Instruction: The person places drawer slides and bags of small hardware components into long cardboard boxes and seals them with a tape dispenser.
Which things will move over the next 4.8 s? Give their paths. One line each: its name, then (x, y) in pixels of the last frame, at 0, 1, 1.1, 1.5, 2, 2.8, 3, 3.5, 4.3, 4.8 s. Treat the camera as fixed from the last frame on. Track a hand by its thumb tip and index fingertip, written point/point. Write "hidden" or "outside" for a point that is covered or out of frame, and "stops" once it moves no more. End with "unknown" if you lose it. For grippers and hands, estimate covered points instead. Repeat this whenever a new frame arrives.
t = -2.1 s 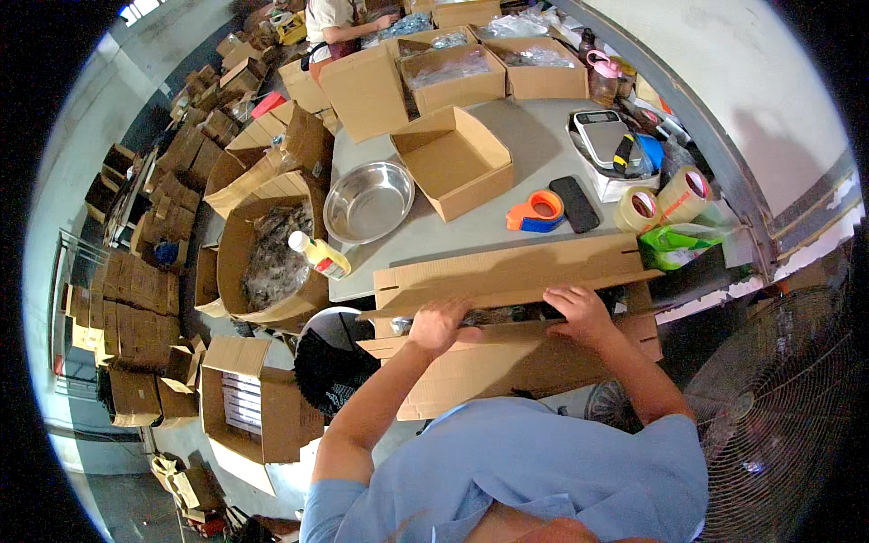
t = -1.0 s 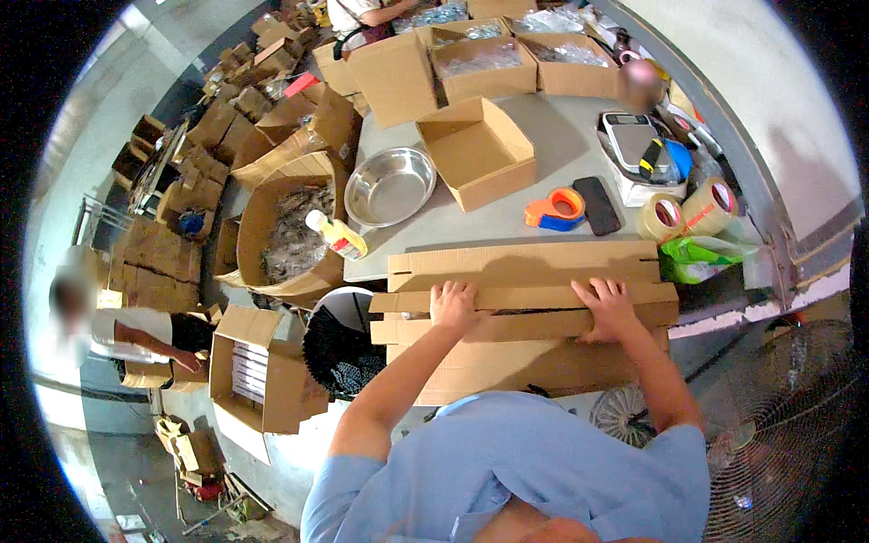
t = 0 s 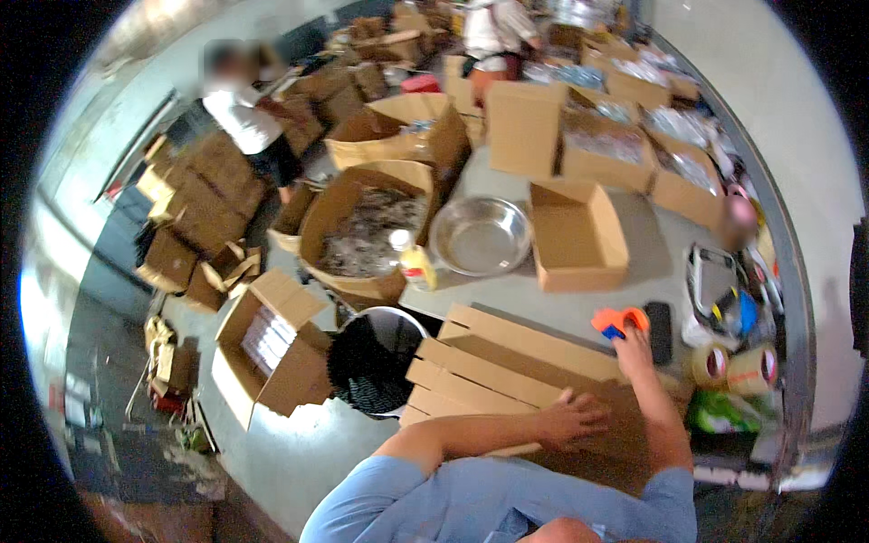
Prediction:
long narrow cardboard box: (543, 414) (556, 422) (560, 420) (566, 416) (549, 412) (536, 401) (539, 407) (553, 405) (524, 396) (514, 388)
orange and blue tape dispenser: (622, 324) (636, 454) (624, 484) (614, 496) (551, 501) (479, 404) (472, 453) (569, 405) (558, 431) (558, 431)
left hand: (572, 449)/(603, 427) (591, 449)/(615, 429) (590, 450)/(616, 427) (615, 449)/(637, 416) (568, 436)/(597, 409) (485, 406)/(504, 383) (485, 406)/(502, 384) (518, 419)/(546, 378) (469, 367)/(442, 363) (451, 361)/(448, 368)
right hand: (618, 340)/(622, 322) (635, 447)/(640, 429) (620, 483)/(628, 461) (617, 486)/(620, 473) (557, 492)/(565, 475) (499, 407)/(511, 391) (490, 446)/(501, 430) (558, 413)/(572, 396) (448, 359)/(437, 350) (442, 351)/(455, 350)

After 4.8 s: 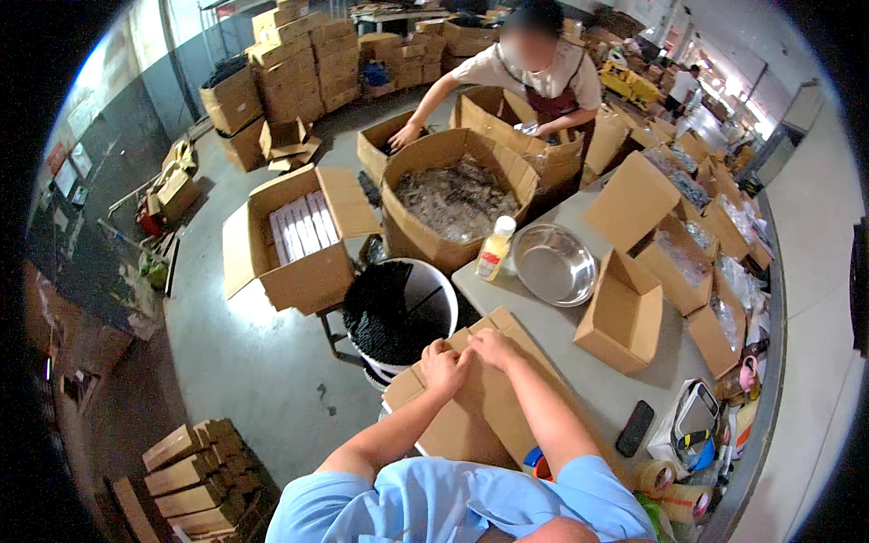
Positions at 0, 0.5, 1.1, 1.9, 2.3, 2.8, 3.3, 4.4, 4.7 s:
long narrow cardboard box: (505, 407) (503, 408) (511, 408) (500, 409) (502, 414) (513, 427) (527, 438) (512, 461) (515, 466)
orange and blue tape dispenser: (539, 464) (539, 464) (536, 409) (483, 363) (503, 395) (503, 396) (568, 480) (531, 485) (531, 485)
left hand: (469, 353)/(459, 357) (471, 352)/(465, 352) (475, 352)/(472, 341) (460, 325)/(472, 339) (471, 344)/(469, 354) (487, 361)/(473, 349) (511, 450)/(547, 424) (561, 492)/(582, 485) (566, 492)/(578, 481)
right hand: (466, 339)/(474, 345) (535, 426)/(548, 405) (519, 434)/(541, 431) (493, 390)/(503, 362) (516, 419)/(518, 389) (515, 418)/(511, 393) (559, 493)/(580, 458) (553, 493)/(566, 501) (552, 495)/(557, 500)

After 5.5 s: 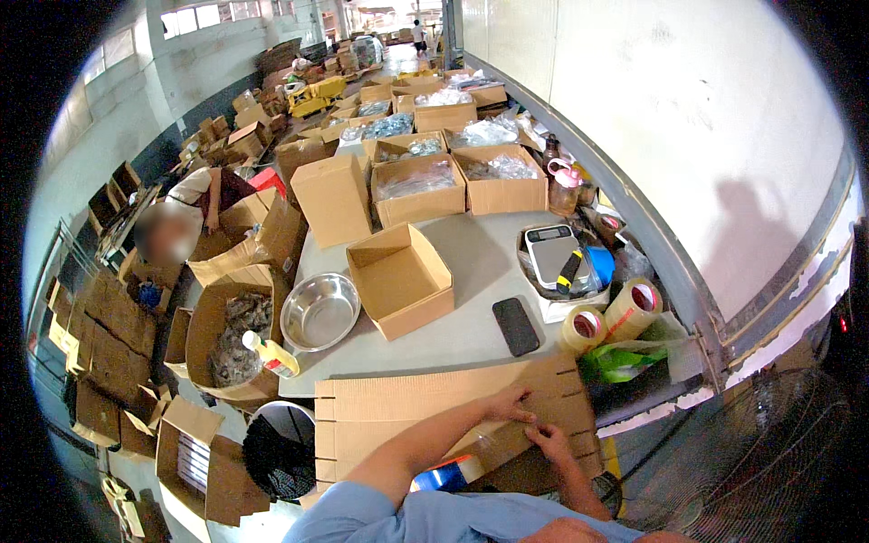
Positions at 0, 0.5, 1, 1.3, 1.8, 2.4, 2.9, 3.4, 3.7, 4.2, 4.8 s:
long narrow cardboard box: (471, 452) (478, 448) (453, 461) (450, 455) (461, 460) (464, 465) (446, 461) (441, 455) (418, 469) (354, 493) outside
orange and blue tape dispenser: (443, 476) (443, 476) (431, 483) (439, 473) (580, 392) (548, 408) (539, 360) (557, 408) (554, 431) stops
left hand: (535, 413)/(527, 399) (538, 412)/(536, 400) (530, 430)/(525, 428) (525, 424)/(520, 426) (522, 415)/(516, 421) (535, 447)/(528, 427) (534, 444)/(534, 414) (335, 504)/(305, 487) (313, 501)/(318, 496) (243, 463)/(257, 452) outside
right hand: (525, 433)/(532, 430) (533, 428)/(540, 423) (462, 480)/(461, 468) (446, 483)/(437, 472) (584, 394)/(593, 381) (536, 403)/(560, 395) (537, 363)/(553, 358) (547, 428)/(561, 418) (513, 431)/(538, 412) (517, 487)/(509, 482) outside

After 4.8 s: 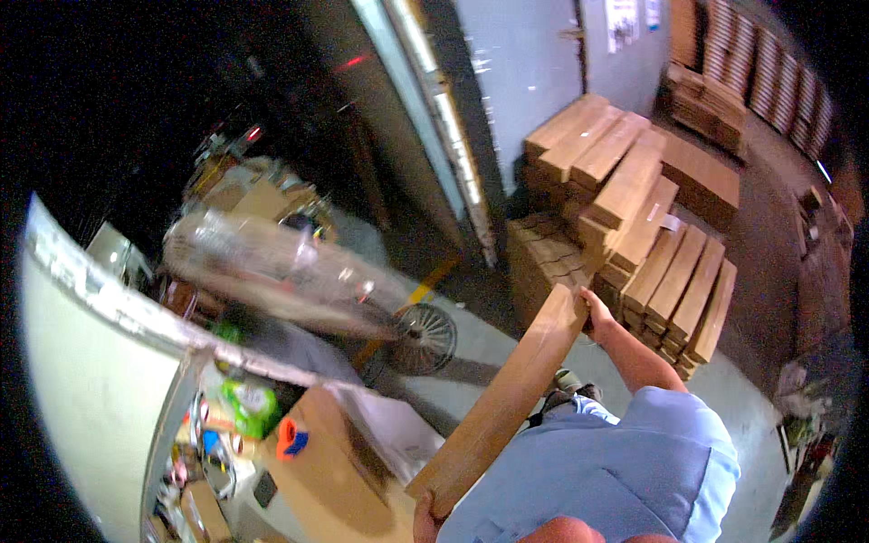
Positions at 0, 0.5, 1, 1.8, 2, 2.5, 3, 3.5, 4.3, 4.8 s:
long narrow cardboard box: (505, 400) (610, 274) (636, 221) hidden hidden hidden hidden hidden hidden hidden
left hand: (438, 487)/(437, 480) (584, 329)/(579, 332) (612, 321)/(609, 316) outside outside outside outside outside outside outside
right hand: (580, 289)/(568, 296) (629, 255)/(625, 263) (627, 269)/(626, 270) (509, 339)/(512, 343) (482, 383)/(483, 384) (464, 415)/(463, 413) (395, 489)/(391, 485) (363, 541)/outside (347, 533)/(340, 536) (372, 525)/(347, 528)

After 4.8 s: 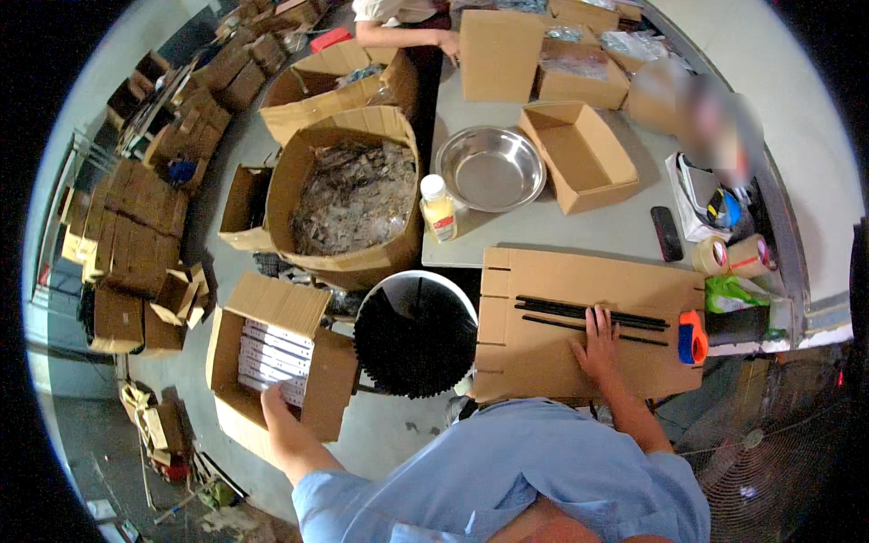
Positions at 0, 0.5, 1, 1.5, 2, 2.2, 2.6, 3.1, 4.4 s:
orange and blue tape dispenser: (693, 338) (693, 338) (691, 332) (657, 234) (638, 235) stops
bunch of black rods: (591, 318) (590, 308) (611, 315) (611, 315) (584, 315) (587, 313) (577, 311) (591, 312) (591, 312)
white drawer slide: (272, 388) (286, 353) (553, 307) (557, 313) (563, 302) (564, 298) (560, 302) (567, 306) (565, 312)
clear bag of black casters: hidden hidden hidden hidden hidden hidden hidden (579, 150) (643, 190)
left hand: (280, 387)/(277, 393) (303, 344)/(296, 339) (552, 317)/(559, 299) (551, 321)/(554, 299) (513, 319)/(505, 295) (511, 314)/(506, 294) (507, 309)/(510, 291) (524, 319)/(512, 284) (517, 323)/(503, 298)
right hand: (573, 342)/(590, 312) (623, 327)/(644, 306) (663, 343)/(673, 329) (649, 261)/(644, 252) (632, 309)/(639, 297) (633, 308)/(643, 295) (626, 304)/(639, 290) (624, 241)/(635, 225) (660, 200)/(654, 176)

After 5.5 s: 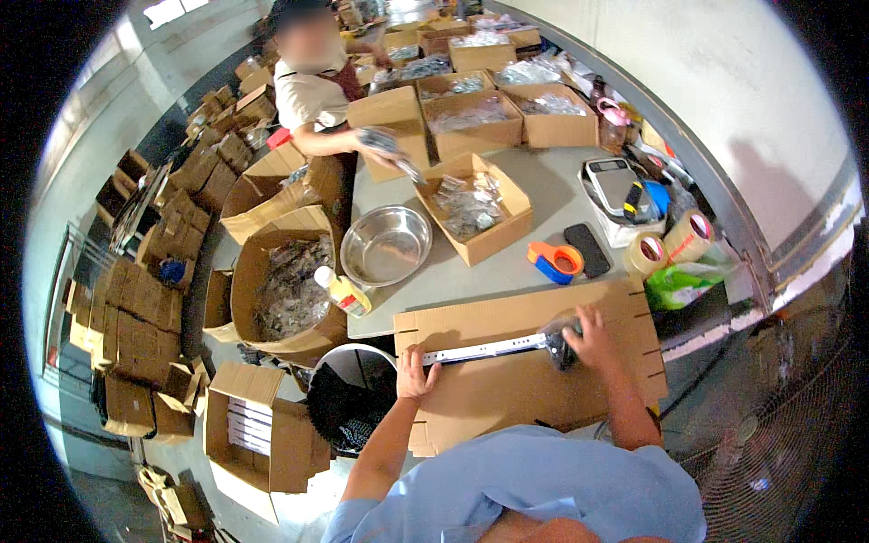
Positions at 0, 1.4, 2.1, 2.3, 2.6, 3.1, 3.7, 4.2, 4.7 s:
clear bag of black casters: (562, 342) (568, 344) (568, 344) (568, 344) (568, 344) (568, 342) (570, 338) (590, 346) (617, 334)
clear bag of black casters: hidden (484, 194) (535, 177) (604, 253) (617, 343) (623, 332) (623, 333) (629, 335) (629, 335)
clear bag of small metal hardware: hidden (425, 206) (447, 197) (464, 260) (528, 372) (538, 375) (533, 381) stops
left hand: (438, 365)/(423, 347) (455, 237)/(448, 228) (455, 225)/(443, 217) (442, 275)/(449, 276) (503, 382)/(512, 384) (532, 402)/(534, 372) (555, 394)/(580, 365) (579, 363)/(585, 330) (606, 359)/(609, 327)
right hand: (569, 332)/(585, 306) (484, 204)/(492, 202) (544, 189)/(558, 170) (623, 252)/(627, 240) (632, 351)/(634, 347) (580, 355)/(588, 328) (581, 356)/(586, 327) (585, 378)/(589, 356) (614, 357)/(628, 348)

